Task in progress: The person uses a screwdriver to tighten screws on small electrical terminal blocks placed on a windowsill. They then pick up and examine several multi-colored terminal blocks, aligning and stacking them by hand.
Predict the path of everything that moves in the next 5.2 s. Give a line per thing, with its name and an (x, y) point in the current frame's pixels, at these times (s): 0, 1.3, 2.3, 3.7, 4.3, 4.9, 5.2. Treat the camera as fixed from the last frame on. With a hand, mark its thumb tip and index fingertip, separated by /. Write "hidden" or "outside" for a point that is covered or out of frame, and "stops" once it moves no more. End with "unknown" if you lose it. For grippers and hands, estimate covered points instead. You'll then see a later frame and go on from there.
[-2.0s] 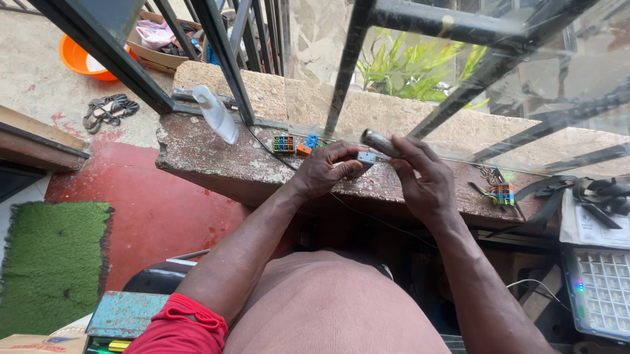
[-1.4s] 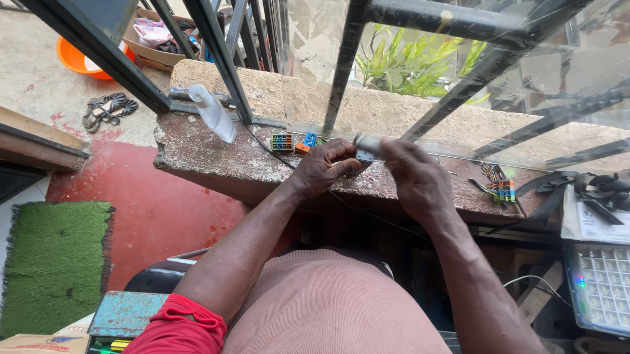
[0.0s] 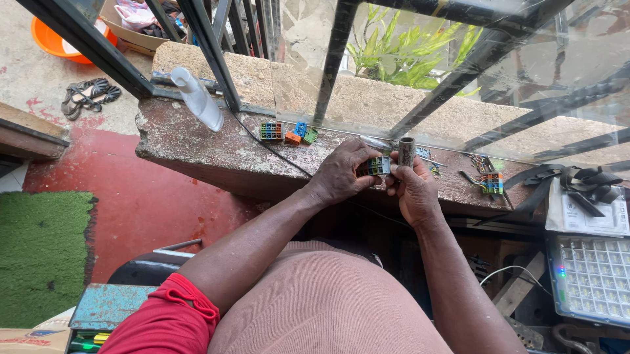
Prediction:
short metal pipe: (406, 155) (388, 155) (382, 149) (355, 126) (341, 144) (380, 126) (386, 147)
long multi-colored terminal block stack: (375, 167) (368, 161) (352, 153) (338, 150) (335, 151) (342, 147) (344, 158)
left hand: (381, 183)/(380, 159) (374, 176)/(370, 150) (368, 165)/(365, 144) (338, 162)/(341, 145) (337, 161)/(341, 146) (344, 159)/(344, 139) (349, 155)/(352, 129)
right hand: (396, 168)/(395, 157) (380, 162)/(382, 155) (374, 158)/(380, 137) (352, 144)/(357, 114) (348, 154)/(351, 127) (381, 137)/(377, 121) (390, 154)/(383, 145)

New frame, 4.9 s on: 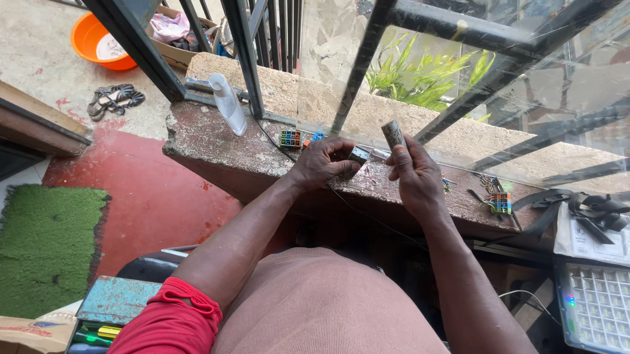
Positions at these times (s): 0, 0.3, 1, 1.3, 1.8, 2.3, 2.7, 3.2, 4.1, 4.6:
short metal pipe: (396, 139) (399, 160) (396, 176) (396, 174) (402, 175) (398, 171) (396, 169) (392, 166) (392, 162) (379, 160)
long multi-colored terminal block stack: (357, 157) (359, 167) (367, 172) (371, 166) (367, 174) (366, 178) (364, 178) (358, 177) (355, 155) (354, 154)
left hand: (358, 168)/(360, 149) (365, 165)/(368, 140) (370, 175)/(374, 153) (371, 180)/(376, 156) (370, 172)/(376, 153) (366, 167)/(375, 149) (367, 168)/(374, 149) (369, 174)/(371, 160) (367, 162)/(358, 142) (368, 161)/(361, 142)
right hand: (396, 149)/(393, 134) (404, 166)/(396, 157) (393, 186)/(401, 170) (391, 184)/(404, 167) (396, 176)/(407, 162) (374, 178)/(384, 159) (365, 185)/(383, 152) (388, 176)/(392, 162) (384, 169)/(397, 151) (376, 169)/(383, 149)

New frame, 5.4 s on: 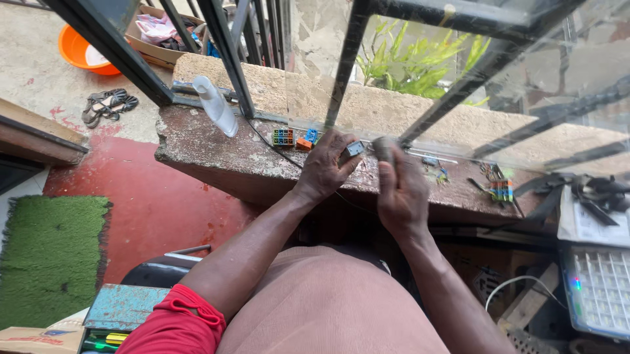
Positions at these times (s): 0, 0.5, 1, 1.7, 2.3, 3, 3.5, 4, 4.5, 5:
short metal pipe: (385, 152) (399, 153) (379, 160) (377, 168) (385, 157) (384, 131) (376, 132) (375, 137) (369, 144) (391, 167)
long multi-colored terminal block stack: (352, 151) (358, 158) (363, 160) (357, 168) (351, 149) (359, 149) (360, 151) (360, 152) (358, 154) (353, 167)
left hand: (364, 158)/(357, 139) (364, 156)/(356, 130) (360, 156)/(364, 134) (352, 159)/(358, 137) (358, 164)/(360, 136) (362, 166)/(368, 142) (360, 166)/(367, 145) (359, 168)/(365, 150) (359, 167)/(359, 155) (351, 157)/(358, 140)
right hand: (382, 165)/(387, 147) (406, 160)/(394, 150) (383, 169)/(378, 155) (393, 166)/(374, 161) (380, 166)/(386, 143) (383, 148)/(387, 121) (379, 150)/(378, 124) (378, 155)/(378, 127) (372, 157)/(370, 134) (390, 176)/(399, 159)

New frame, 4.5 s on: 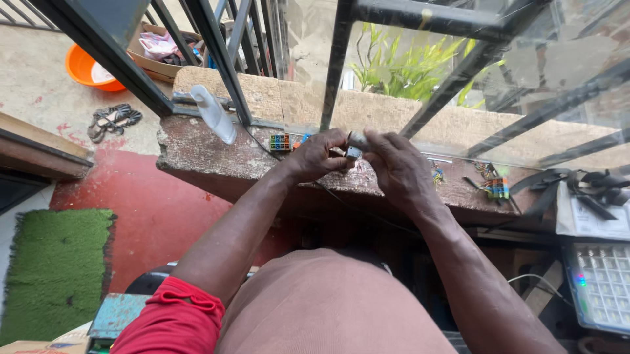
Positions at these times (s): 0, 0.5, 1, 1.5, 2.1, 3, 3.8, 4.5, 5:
short metal pipe: (362, 143) (387, 165) (386, 158) (400, 163) (400, 163) (400, 163) (400, 163) (400, 163) hidden
long multi-colored terminal block stack: (352, 153) (348, 165) (350, 167) (355, 160) (361, 162) (359, 157) (355, 153) (353, 153) (358, 157)
small green terminal block: (319, 143) (319, 143) (319, 143) (319, 143) (327, 140) (339, 136) (341, 136) (355, 147) (367, 151)
left hand: (354, 166)/(354, 155) (346, 156)/(353, 139) (347, 160)/(349, 141) (320, 161)/(323, 138) (321, 141)/(317, 138) (332, 142)/(338, 119) (338, 147)/(340, 124) (362, 164)/(357, 137) (372, 168)/(370, 141)
right hand: (364, 154)/(362, 132) (386, 174)/(393, 158) (379, 164)/(387, 153) (356, 176)/(364, 153) (357, 175)/(367, 149) (356, 171)/(366, 153) (349, 168)/(361, 152) (350, 172)/(360, 148) (366, 161)/(371, 145)

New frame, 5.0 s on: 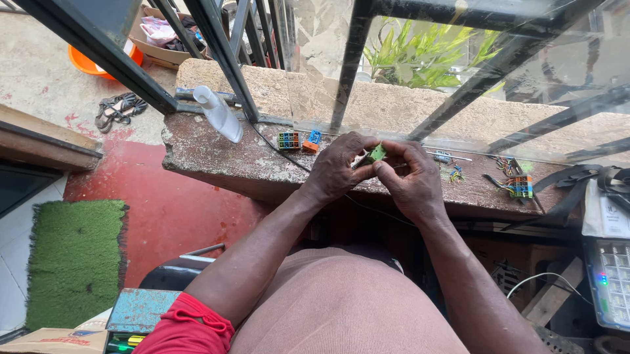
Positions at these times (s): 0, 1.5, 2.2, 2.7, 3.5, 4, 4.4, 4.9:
short metal pipe: hidden hidden hidden hidden hidden (396, 151) (382, 130) (362, 150)
long multi-colored terminal block stack: (368, 158) (389, 158) (389, 163) (381, 164) (361, 155) (362, 153) (361, 155) (358, 158)
small green terminal block: (377, 152) (398, 154) (396, 159) (389, 162) (365, 151) stops
left hand: (383, 171)/(380, 141) (397, 175)/(385, 150) (401, 178)/(384, 154) (399, 177)/(381, 153) (365, 165)/(364, 142) (361, 164)/(362, 142) (361, 164)/(362, 141) (367, 162)/(365, 145)
right hand: (376, 164)/(381, 145) (402, 167)/(398, 145) (399, 170)/(396, 148) (397, 171)/(392, 147) (379, 163)/(385, 132) (392, 165)/(395, 142) (384, 149)/(382, 124) (375, 155)/(364, 136)

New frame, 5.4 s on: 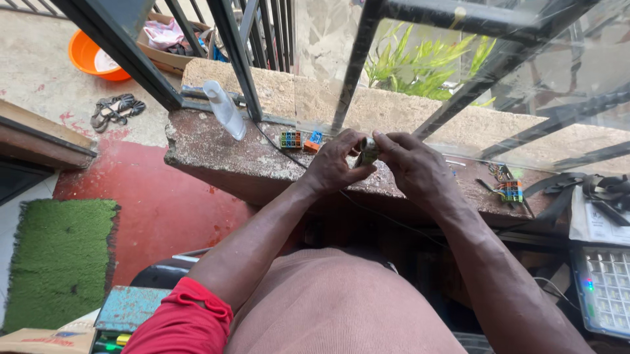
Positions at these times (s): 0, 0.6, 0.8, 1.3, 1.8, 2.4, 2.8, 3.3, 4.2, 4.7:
short metal pipe: (371, 146) (365, 146) (365, 142) (372, 131) (412, 162) (413, 159) (421, 158) (432, 160) (432, 160) hidden
long multi-colored terminal block stack: (365, 157) (366, 157) (366, 158) (366, 154) (376, 157) (375, 163) (373, 165) (336, 168) (340, 156) (370, 157)
small green terminal block: (369, 156) (370, 156) (371, 155) (370, 151) (365, 138) (369, 140) (370, 142) (333, 145) (334, 138) (371, 145)
small orange terminal block: (311, 146) (311, 146) (311, 146) (311, 146) (311, 146) (311, 146) (311, 146) (328, 144) (361, 141) (383, 141)
left hand: (376, 168)/(371, 143) (380, 170)/(365, 148) (378, 171)/(364, 152) (378, 168)/(366, 149) (365, 153)/(375, 137) (366, 151)/(379, 138) (363, 152)/(376, 143) (333, 159)/(334, 146) (335, 154)/(335, 134) (373, 164)/(371, 140)
right hand: (381, 156)/(371, 133) (381, 152)/(369, 134) (379, 146)/(372, 126) (378, 153)/(371, 134) (408, 173)/(414, 156) (409, 171)/(414, 154) (413, 167)/(422, 152) (373, 159)/(374, 151) (377, 145)/(371, 134) (399, 152)/(397, 140)

